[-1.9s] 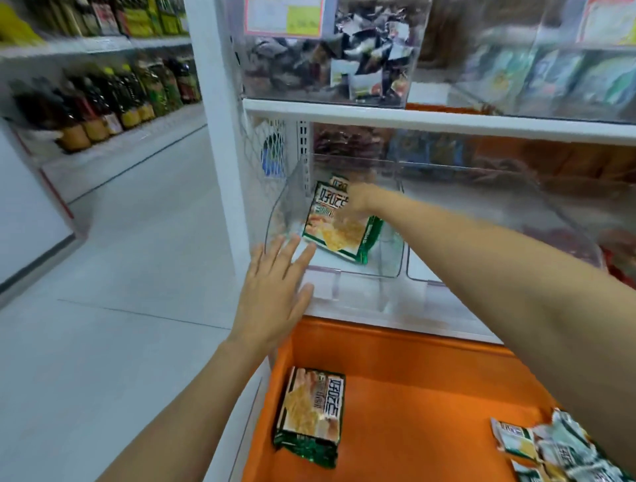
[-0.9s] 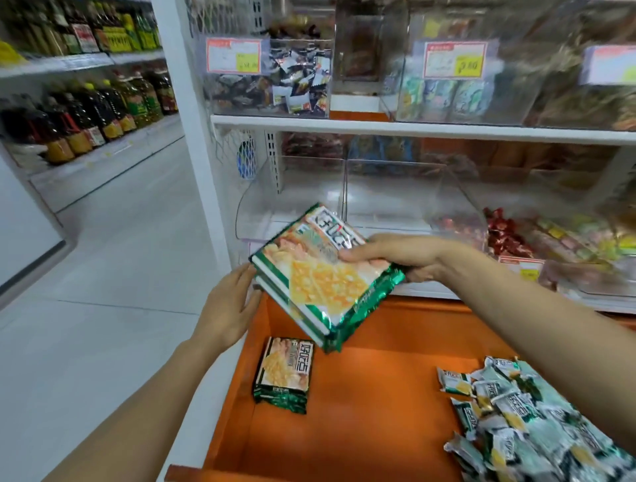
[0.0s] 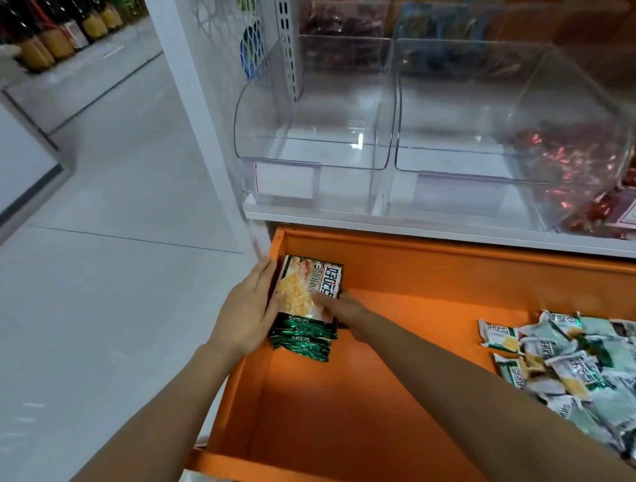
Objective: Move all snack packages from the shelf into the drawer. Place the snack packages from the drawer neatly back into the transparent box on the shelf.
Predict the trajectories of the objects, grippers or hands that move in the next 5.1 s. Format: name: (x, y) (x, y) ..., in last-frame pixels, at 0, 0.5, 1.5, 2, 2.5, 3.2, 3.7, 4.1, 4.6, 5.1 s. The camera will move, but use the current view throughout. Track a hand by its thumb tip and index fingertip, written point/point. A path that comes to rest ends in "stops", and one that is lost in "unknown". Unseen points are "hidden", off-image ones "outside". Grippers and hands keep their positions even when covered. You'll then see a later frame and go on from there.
stack of large green cracker packs: (307, 296) (324, 296) stops
small green-white snack packet: hidden hidden (481, 337) (459, 341) (459, 324) (503, 300) hidden hidden hidden hidden
small green-white snack packet: hidden hidden (511, 354) (504, 361) (495, 324) (501, 271) (465, 111) (406, 124) (404, 126) (404, 121)
left hand: (284, 290)/(275, 254) (340, 312)/(345, 285) (473, 345)/(472, 317) (461, 362)/(461, 332) (461, 327)/(453, 310) (514, 289)/(487, 255) (438, 147)/(422, 116) (416, 151)/(411, 126) (413, 148)/(409, 129) (407, 148)/(407, 126)
right hand: (309, 293)/(319, 301) (369, 308)/(373, 291) (507, 355)/(510, 327) (509, 358)/(506, 343) (501, 324)/(495, 314) (526, 295)/(503, 256) (476, 119)/(471, 80) (412, 128)/(407, 103) (414, 121)/(412, 105) (414, 101)/(418, 79)

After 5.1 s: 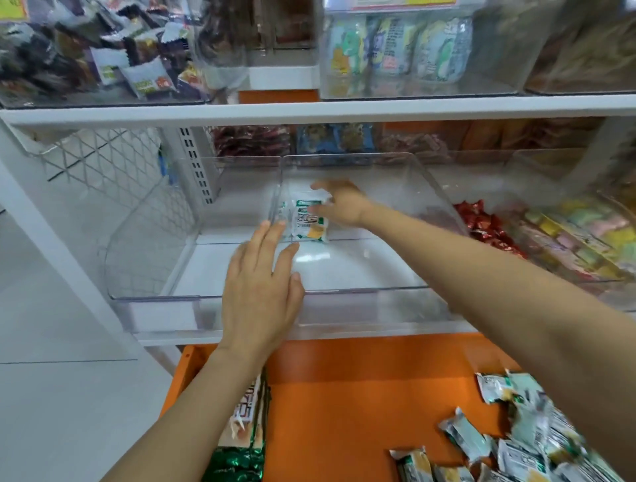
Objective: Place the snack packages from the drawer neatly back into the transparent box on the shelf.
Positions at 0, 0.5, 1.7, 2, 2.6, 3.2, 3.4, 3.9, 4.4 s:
small green-white snack packet: (411, 465) (411, 465) (380, 426) (380, 425) (362, 377) hidden hidden hidden hidden
small green-white snack packet: (453, 474) (453, 474) (424, 439) (413, 431) (391, 399) (332, 235) (318, 239) (314, 241) (340, 257)
left hand: (289, 270)/(291, 246) (450, 440)/(446, 435) (381, 427)/(376, 404) (387, 411)/(388, 399) (386, 404)/(384, 383) (303, 294)/(296, 260) (300, 293)/(297, 260) (296, 292)/(294, 265) (435, 428)/(434, 419)
right hand: (308, 210)/(312, 189) (495, 449)/(485, 445) (425, 433)/(421, 425) (410, 437)/(403, 406) (402, 419)/(381, 368) (339, 242)/(338, 211) (321, 240)/(318, 216) (315, 238)/(321, 203) (472, 433)/(477, 441)

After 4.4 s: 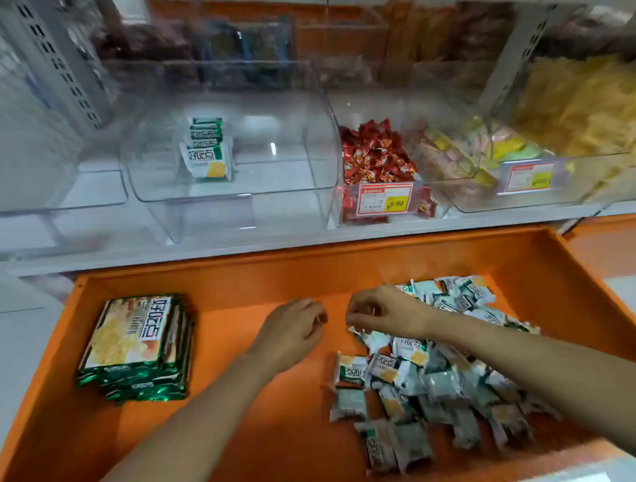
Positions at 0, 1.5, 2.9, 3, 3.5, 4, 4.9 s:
small green-white snack packet: (352, 370) (287, 292) hidden hidden hidden hidden hidden
small green-white snack packet: (389, 370) (313, 292) (210, 184) stops
small green-white snack packet: (349, 403) (349, 403) (349, 403) (349, 403) (355, 411) (325, 367) (261, 295)
small green-white snack packet: hidden (395, 350) (395, 350) (395, 350) (392, 350) (366, 360) (286, 296)
left hand: (322, 320)/(325, 315) (284, 296)/(288, 297) (183, 205)/(179, 172) (227, 227)/(229, 206) (353, 428)/(351, 395) (319, 357)/(323, 362) (284, 320)/(271, 292)
right hand: (347, 318)/(352, 324) (317, 307)/(313, 290) (214, 147)/(209, 114) (255, 172)/(242, 163) (395, 365)/(386, 323) (361, 352)/(354, 347) (287, 318)/(285, 284)

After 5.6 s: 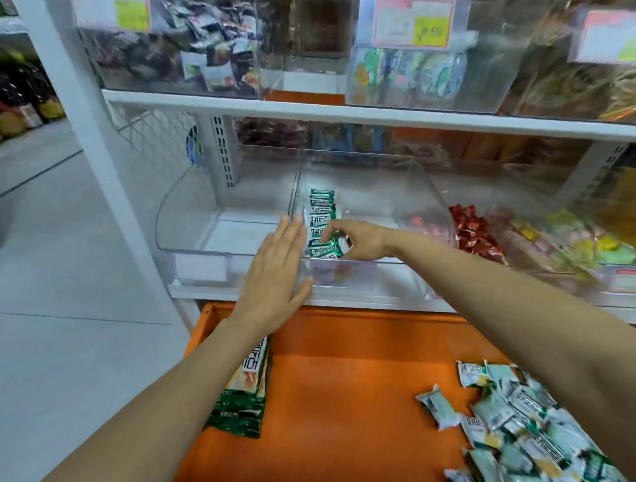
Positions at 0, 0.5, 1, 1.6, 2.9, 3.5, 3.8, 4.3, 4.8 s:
small green-white snack packet: outside outside outside outside (399, 381) (386, 361) (374, 367) (392, 372) (410, 404)
small green-white snack packet: hidden hidden hidden (468, 455) (413, 374) (408, 379) (429, 379) (429, 375) (459, 386)
left hand: (310, 273)/(302, 223) (305, 273)/(300, 231) (415, 360)/(410, 357) outside (400, 382)/(393, 371) (383, 352)/(388, 344) (367, 347)/(359, 330) (388, 381)/(390, 336) (438, 375)/(423, 353)
right hand: (337, 262)/(326, 240) (325, 261)/(319, 241) (452, 370)/(465, 383) (469, 467)/(452, 439) (418, 387)/(419, 367) (418, 374)/(411, 364) (437, 362)/(415, 347) (430, 350)/(423, 336) (429, 360)/(428, 322)

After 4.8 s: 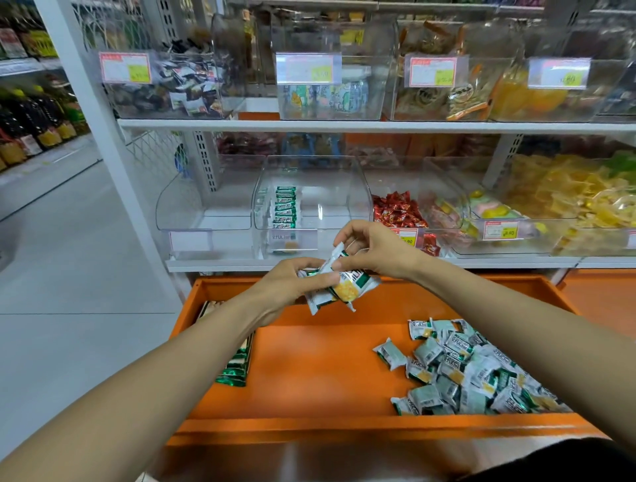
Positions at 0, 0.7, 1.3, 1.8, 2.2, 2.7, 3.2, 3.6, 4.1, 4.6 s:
small green-white snack packet: (318, 289) (285, 241) hidden hidden hidden hidden hidden hidden hidden hidden
small green-white snack packet: (349, 279) (307, 242) (284, 216) (281, 223) (282, 223) (280, 226) (279, 234) (275, 241) stops
small green-white snack packet: hidden hidden hidden hidden hidden hidden hidden hidden (413, 348) (411, 370)
left hand: (337, 275)/(337, 272) (309, 248)/(304, 232) (265, 218)/(266, 199) (276, 225)/(280, 213) (280, 222)/(283, 220) (282, 215)/(286, 234) (270, 218)/(271, 202) (264, 220)/(264, 205) (372, 335)/(374, 332) (381, 359)/(386, 347)
right hand: (333, 268)/(335, 249) (315, 241)/(309, 223) (291, 227)/(280, 212) (282, 224)/(280, 223) (288, 215)/(288, 221) (289, 220)/(290, 219) (280, 230)/(275, 221) (275, 226)/(275, 219) (404, 335)/(400, 334) (411, 365)/(408, 350)

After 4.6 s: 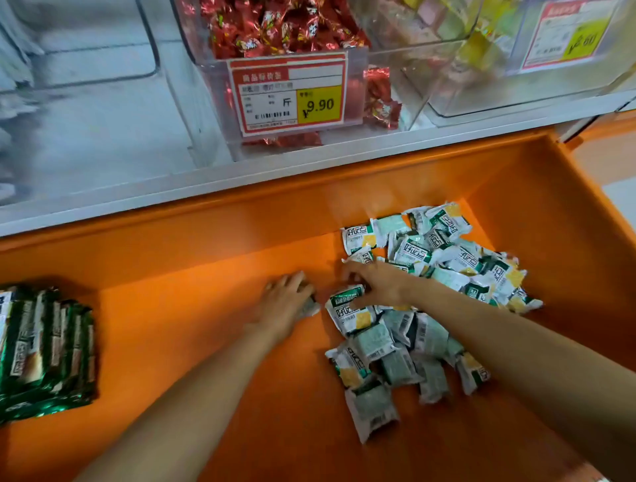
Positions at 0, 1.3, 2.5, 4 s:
small green-white snack packet: (307, 305) (190, 301) (172, 295) outside
small green-white snack packet: (350, 308) (236, 300) (260, 298) outside
left hand: (306, 304)/(313, 280) (200, 269)/(217, 280) (184, 308)/(180, 285) outside
right hand: (349, 304)/(344, 278) (241, 289)/(224, 267) (259, 301)/(246, 274) outside

